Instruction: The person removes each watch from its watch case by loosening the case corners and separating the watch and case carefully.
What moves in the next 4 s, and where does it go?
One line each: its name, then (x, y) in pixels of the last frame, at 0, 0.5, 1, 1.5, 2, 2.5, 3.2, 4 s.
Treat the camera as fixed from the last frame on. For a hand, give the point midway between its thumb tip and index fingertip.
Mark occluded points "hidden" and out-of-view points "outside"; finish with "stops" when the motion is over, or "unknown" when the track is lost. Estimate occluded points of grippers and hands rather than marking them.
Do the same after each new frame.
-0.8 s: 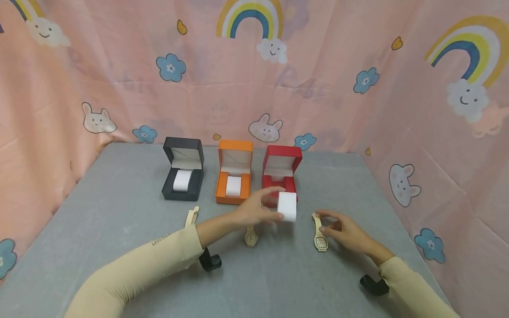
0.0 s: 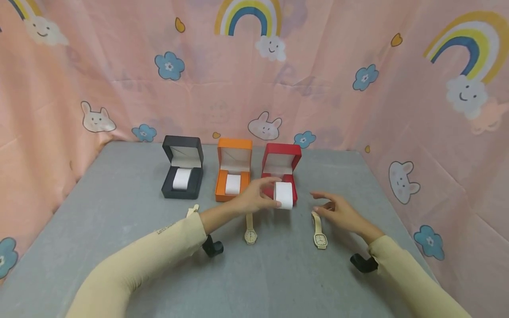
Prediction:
white watch cushion: (283, 195) (282, 189) (281, 188) (280, 185) (280, 184) (280, 183) (281, 186) (280, 188)
left hand: (288, 191) (286, 185) (284, 185) (285, 182) (285, 181) (285, 180) (286, 184) (285, 185)
right hand: (318, 201) (315, 194) (311, 190) (310, 187) (310, 186) (306, 185) stops

